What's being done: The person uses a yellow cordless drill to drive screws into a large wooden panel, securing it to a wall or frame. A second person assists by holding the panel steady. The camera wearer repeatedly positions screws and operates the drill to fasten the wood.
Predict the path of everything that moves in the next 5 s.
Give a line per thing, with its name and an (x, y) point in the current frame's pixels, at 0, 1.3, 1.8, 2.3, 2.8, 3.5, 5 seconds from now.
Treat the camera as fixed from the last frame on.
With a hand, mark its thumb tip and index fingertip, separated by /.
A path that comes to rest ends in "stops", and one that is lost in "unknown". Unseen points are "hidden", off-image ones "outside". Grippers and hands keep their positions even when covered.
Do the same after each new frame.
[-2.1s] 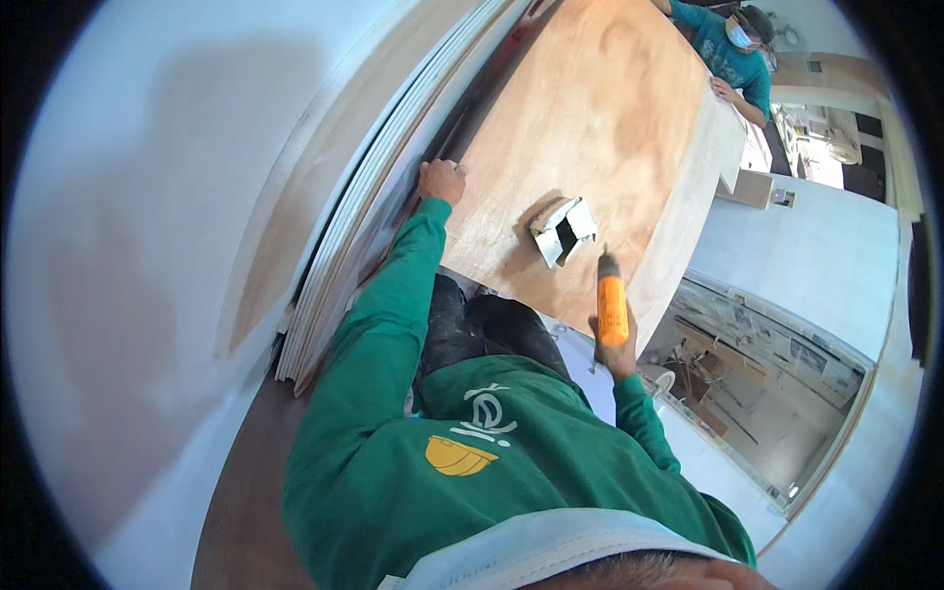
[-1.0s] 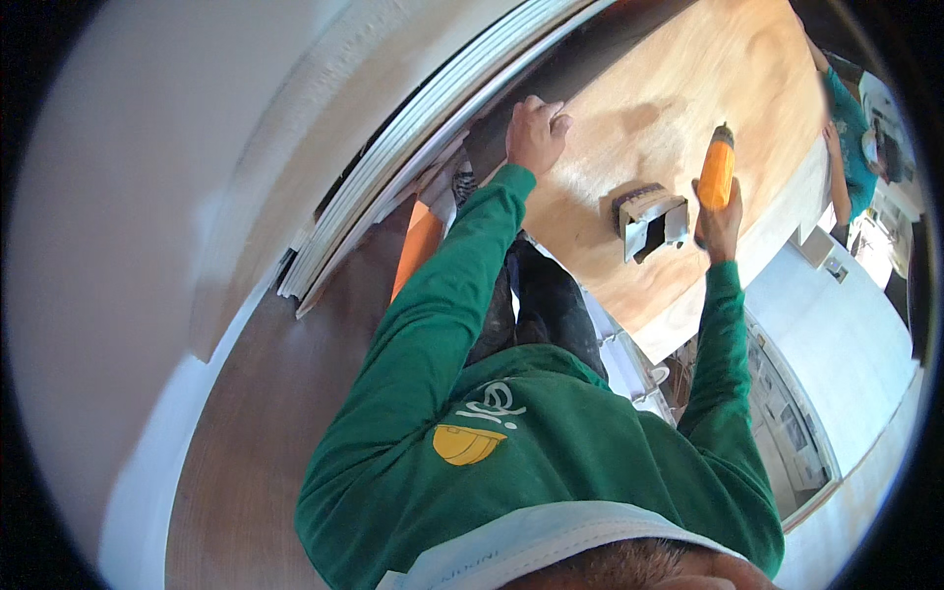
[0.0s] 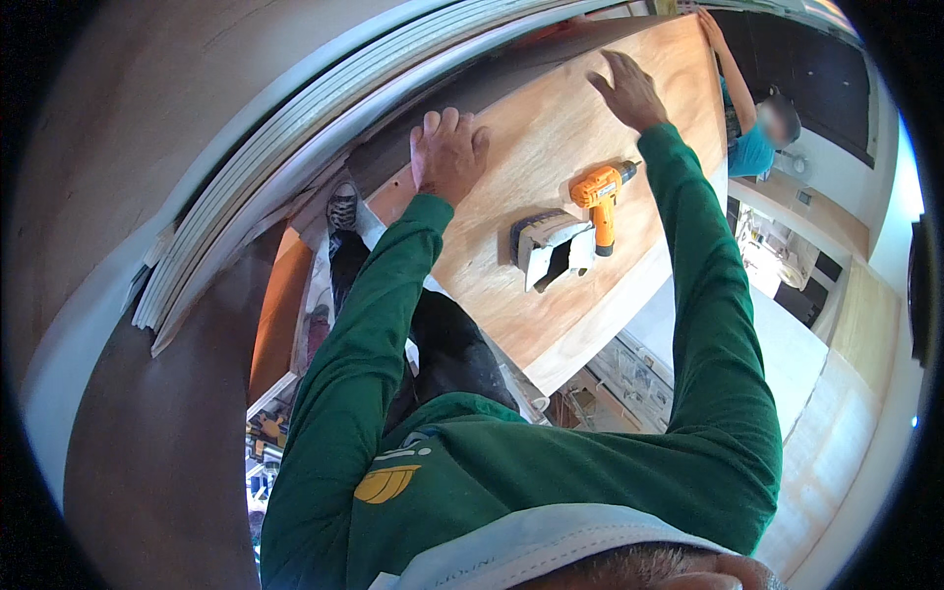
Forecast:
left hand: (486, 135)/(469, 119) (484, 134)/(469, 121) (484, 135)/(469, 123) (485, 136)/(469, 123) (484, 134)/(471, 118) (589, 59)/(584, 58) (597, 60)/(581, 55)
right hand: (591, 74)/(607, 49) (547, 77)/(551, 57) (541, 80)/(548, 63) (547, 70)/(557, 52) (562, 72)/(597, 65) (573, 82)/(599, 75) (577, 84)/(600, 76)

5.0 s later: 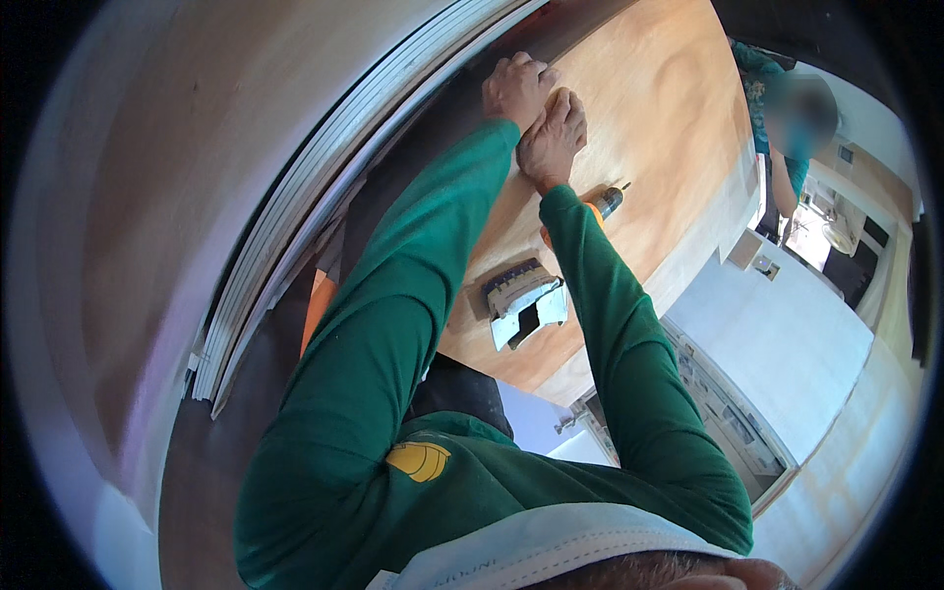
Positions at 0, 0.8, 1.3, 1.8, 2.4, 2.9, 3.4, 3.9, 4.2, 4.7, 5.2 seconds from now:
yellow cordless drill: (593, 212) (593, 212) (593, 212) (593, 212) (593, 212) (593, 212) (593, 212) (593, 212) (583, 220) (621, 242) (593, 337)
left hand: (557, 74)/(542, 69) (518, 115)/(505, 99) (521, 114)/(509, 100) (519, 111)/(508, 98) (519, 114)/(508, 97) (517, 116)/(507, 98) (518, 119)/(508, 103) (499, 128)/(480, 122) (430, 180)/(420, 170) (418, 290)/(423, 276) (466, 227)/(473, 212)
right hand: (538, 110)/(567, 90) (772, 47)/(731, 20) (761, 80)/(718, 55) (761, 128)/(731, 114) (583, 88)/(595, 70) (504, 48)/(513, 44) (513, 57)/(518, 45) (642, 181)/(653, 169) (585, 255)/(606, 236) (597, 259)/(611, 248) (562, 354)/(557, 332)

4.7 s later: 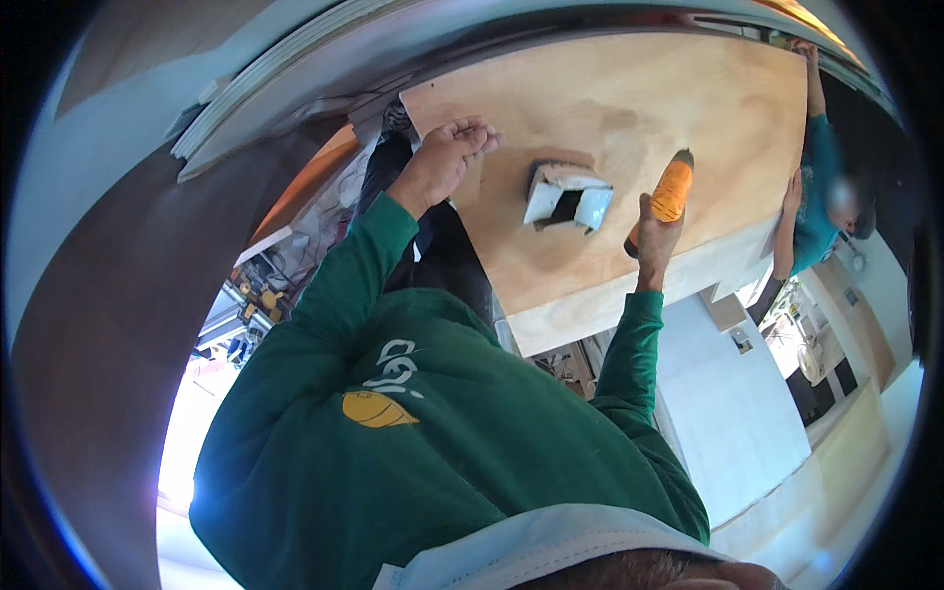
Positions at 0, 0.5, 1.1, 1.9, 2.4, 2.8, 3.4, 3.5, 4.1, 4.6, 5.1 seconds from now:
yellow cordless drill: (671, 192) (644, 242) (650, 243) (673, 214) (670, 207) (665, 199) (661, 179) (661, 179) (661, 167) (681, 140) (681, 108)
small dark screw: hidden hidden hidden hidden hidden hidden (597, 90) (602, 92) (615, 89) (629, 84) (618, 70)
left hand: (481, 125)/(490, 120) (564, 87)/(574, 82) (583, 108)/(590, 109) (567, 45)/(575, 35) (595, 59)/(586, 47) (597, 60)/(589, 45) (589, 70)/(599, 65) (590, 72)/(600, 72) (607, 72)/(617, 75) (617, 68)/(628, 77) (608, 61)/(619, 68)
right hand: (644, 195)/(657, 196) (603, 236)/(602, 217) (613, 245)/(611, 229) (643, 226)/(647, 211) (648, 217)/(650, 204) (641, 205)/(646, 191) (629, 189)/(636, 171) (629, 189)/(634, 171) (626, 180)/(631, 164) (650, 159)/(652, 152) (652, 136)/(651, 129)

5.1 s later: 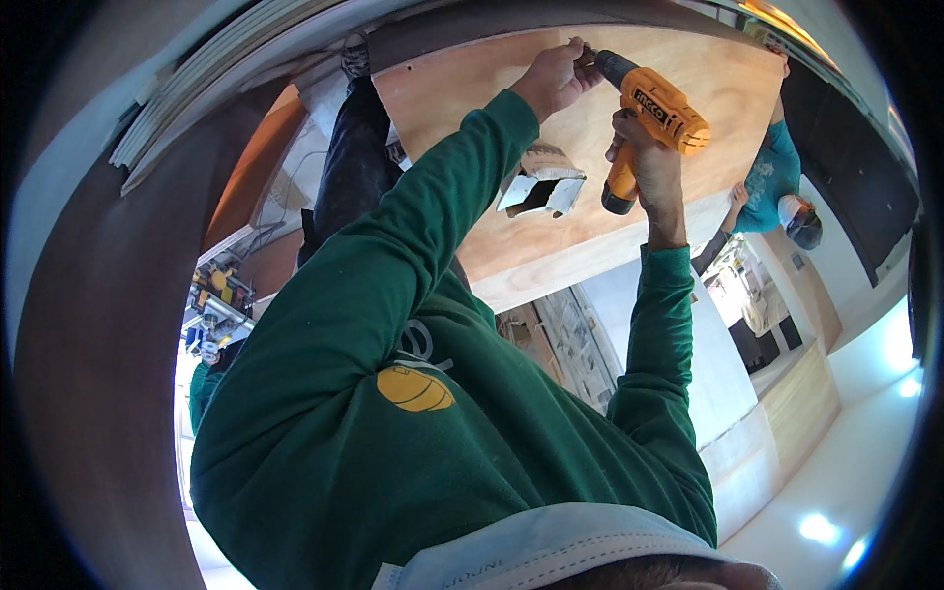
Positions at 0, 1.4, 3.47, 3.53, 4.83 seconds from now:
yellow cordless drill: (658, 108) (650, 83) (647, 71) (647, 71) (658, 76)
small dark screw: (586, 49) (574, 30) (559, 27) stops
left hand: (577, 39)/(587, 46) (563, 26)/(571, 29) (553, 51)/(547, 26) (554, 50)/(546, 24) (497, 59)/(484, 38)
right hand: (621, 122)/(618, 114) (616, 100)/(616, 89) (610, 89)/(612, 83) (612, 90)/(613, 85) (624, 96)/(627, 85)

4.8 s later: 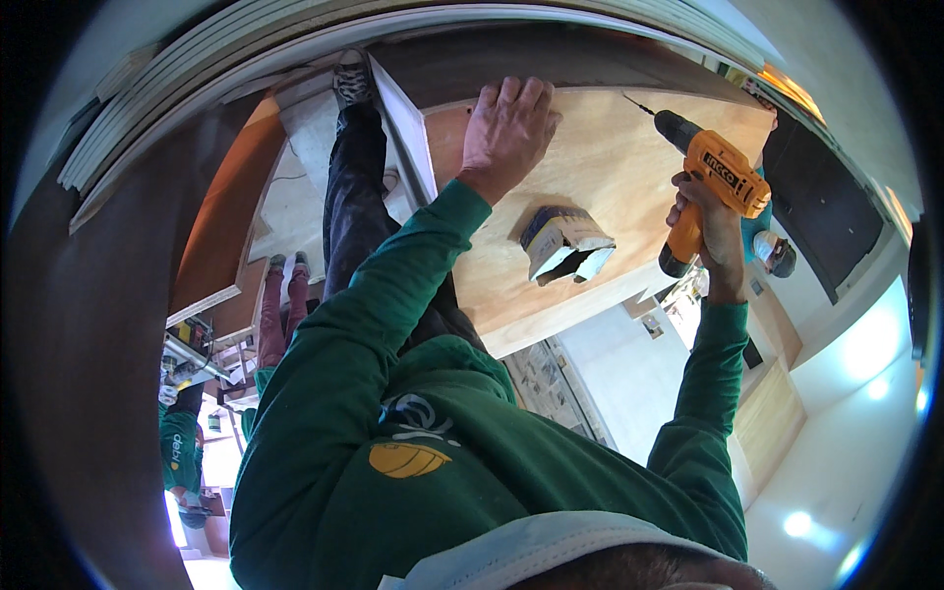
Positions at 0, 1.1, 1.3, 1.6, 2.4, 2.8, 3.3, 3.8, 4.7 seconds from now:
yellow cordless drill: (718, 170) (712, 166) (713, 168) (713, 170) (708, 164) (712, 161) (706, 160) stops
left hand: (557, 118)/(544, 91) (594, 117)/(594, 87) (608, 112)/(615, 70) (599, 116)/(613, 71) (610, 135)/(617, 78) (608, 131)/(614, 74) (621, 112)/(623, 94) (620, 106)/(620, 95) (597, 105)/(585, 82)

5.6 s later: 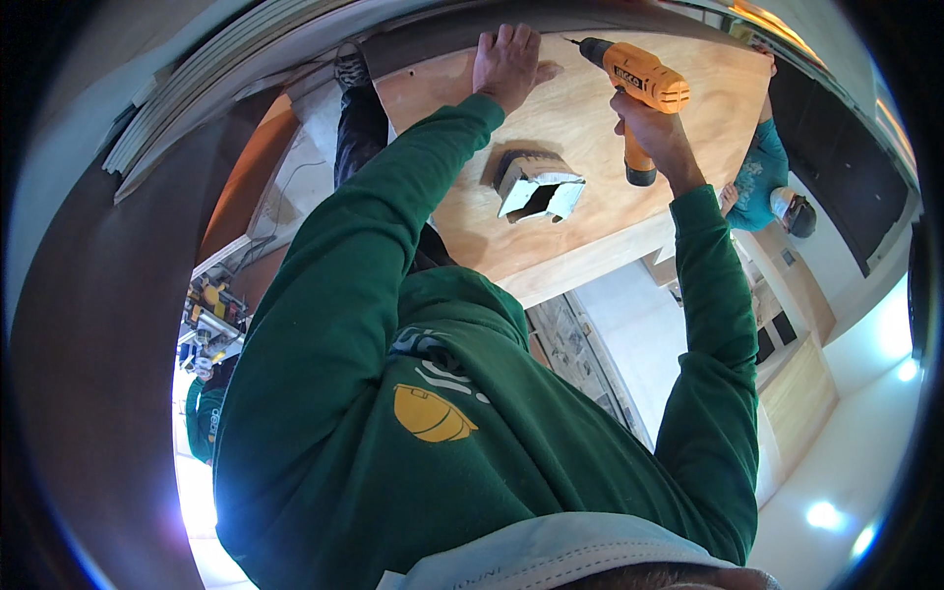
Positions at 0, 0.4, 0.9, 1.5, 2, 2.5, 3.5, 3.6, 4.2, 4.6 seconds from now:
yellow cordless drill: (642, 77) (638, 75) (637, 74) (631, 70) (684, 117) (570, 281) (499, 328) (498, 327) (474, 327) (497, 381)
left hand: (557, 69)/(532, 38) (557, 70)/(533, 39) (558, 71)/(532, 39) (557, 71)/(531, 37) (558, 70)/(533, 31) (529, 205)/(532, 197) (509, 176)/(514, 171) (509, 179)/(514, 173) (546, 29)/(562, 21) (533, 15)/(538, 2)
right hand: (613, 99)/(614, 90) (612, 98)/(613, 89) (612, 97)/(611, 88) (610, 91)/(609, 79) (672, 136)/(680, 105) (543, 290)/(542, 281) (476, 333)/(476, 325) (474, 332)/(474, 323) (444, 331)/(446, 322) (465, 377)/(473, 367)

